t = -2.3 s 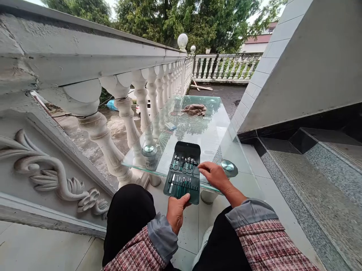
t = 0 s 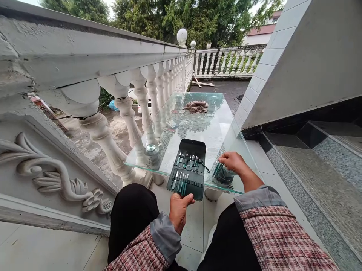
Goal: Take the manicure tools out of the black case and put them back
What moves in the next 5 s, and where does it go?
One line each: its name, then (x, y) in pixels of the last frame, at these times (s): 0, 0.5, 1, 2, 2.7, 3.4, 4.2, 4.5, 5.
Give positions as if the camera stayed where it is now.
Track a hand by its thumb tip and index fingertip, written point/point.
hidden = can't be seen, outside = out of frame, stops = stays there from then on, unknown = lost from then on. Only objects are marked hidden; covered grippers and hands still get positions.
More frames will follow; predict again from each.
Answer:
slim green-handled manicure tool: (184, 183) (185, 183) (184, 183) (183, 182) (185, 176) (213, 166) hidden hidden hidden
slim green-handled manicure tool: (179, 181) (180, 182) hidden hidden hidden (178, 179) (179, 180) (181, 178) (213, 167)
left hand: (195, 195)/(191, 192) (195, 194)/(192, 192) (186, 187)/(185, 184) (185, 188)/(184, 185) (187, 190)/(186, 189) (187, 189)/(185, 191) (186, 188)/(186, 187) (181, 185)/(186, 188) (184, 186)/(186, 187)
right hand: (219, 160)/(220, 163) (217, 157)/(216, 158) (192, 168)/(189, 171) (183, 176)/(182, 176) (183, 170)/(182, 169) (214, 160)/(215, 160) (187, 174)/(187, 176) (184, 174)/(185, 177) (219, 159)/(218, 162)

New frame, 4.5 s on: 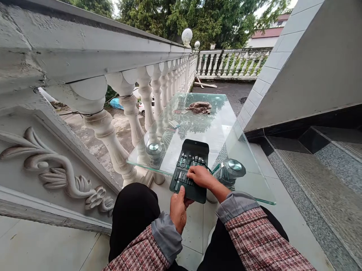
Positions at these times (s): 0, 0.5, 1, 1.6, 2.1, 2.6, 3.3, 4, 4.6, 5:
slim green-handled manicure tool: (184, 178) (216, 168) hidden hidden hidden hidden hidden hidden hidden hidden
slim steel manicure tool: (177, 182) (178, 181) (179, 178) (180, 177) (187, 169) (212, 155) (217, 168) hidden hidden hidden
left hand: (185, 186)/(189, 188) (188, 186)/(190, 188) (180, 185)/(181, 183) (176, 184)/(180, 184) (178, 184)/(183, 185) stops
right hand: (188, 175)/(189, 178) (223, 160)/(222, 164) (192, 169)/(189, 171) (182, 173)/(182, 175) (186, 166)/(188, 167) (214, 152)/(215, 154) (218, 159)/(217, 160) (213, 166)/(212, 166) stops

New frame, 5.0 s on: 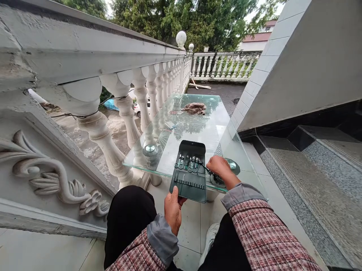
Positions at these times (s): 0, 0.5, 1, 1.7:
right hand: (210, 165)/(210, 165) (213, 162)/(213, 162) (197, 162)/(196, 164) (187, 166)/(188, 169)

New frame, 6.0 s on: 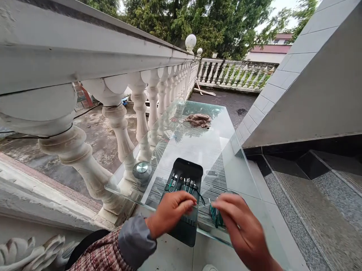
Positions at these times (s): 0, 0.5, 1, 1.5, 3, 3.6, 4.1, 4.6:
green cuticle nipper: (198, 193) (198, 193) (196, 187) (202, 195) (218, 172) stops
green nail clipper: (192, 187) (192, 187) (192, 187) (192, 187) (186, 180) (206, 167) (212, 173) (210, 172)
left hand: (194, 206)/(198, 209) (187, 205)/(195, 204) (188, 208)/(194, 198) (186, 211)/(192, 196) unknown

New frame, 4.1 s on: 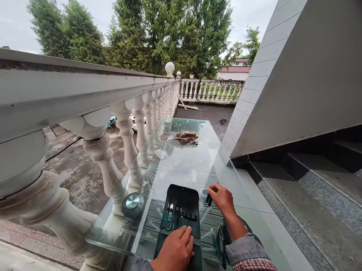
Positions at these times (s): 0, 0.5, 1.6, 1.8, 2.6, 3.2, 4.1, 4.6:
black manicure case: (179, 230) (179, 230) (179, 230) (179, 230) (183, 237) stops
small manicure scissors: hidden hidden (185, 233) (187, 234) (194, 229) (200, 218) (210, 202) hidden
left hand: (193, 254)/(192, 238) (195, 257)/(193, 239) (173, 234)/(174, 237) (173, 234)/(174, 237) (175, 235)/(176, 234) (174, 236)/(176, 234) (173, 235)/(176, 231) (173, 234)/(175, 235)
right hand: (209, 189)/(208, 192) (206, 190)/(205, 190) (197, 240)/(195, 247) (198, 234)/(199, 239) (202, 228)/(202, 231) unknown

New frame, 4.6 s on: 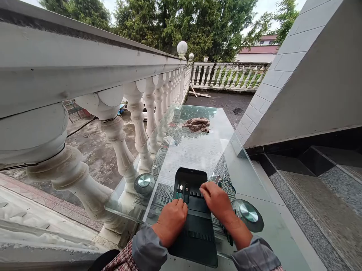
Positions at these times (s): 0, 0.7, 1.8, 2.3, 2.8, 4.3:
green nail clipper: (186, 195) (186, 195) (211, 181) (208, 182) (210, 182) (214, 184)
green-handled manicure scissors: (179, 193) (179, 193) (179, 193) (179, 193) (179, 193) (173, 209)
left hand: (182, 210)/(184, 211) (185, 214)/(186, 214) (180, 213)/(182, 208) (179, 214)/(181, 209) (177, 210)/(178, 209) (170, 203)/(173, 202)
right hand: (204, 187)/(202, 190) (186, 190)/(184, 190) (214, 173)/(215, 175) (210, 176)/(209, 175) (209, 185)/(207, 185) (178, 220)/(176, 223)

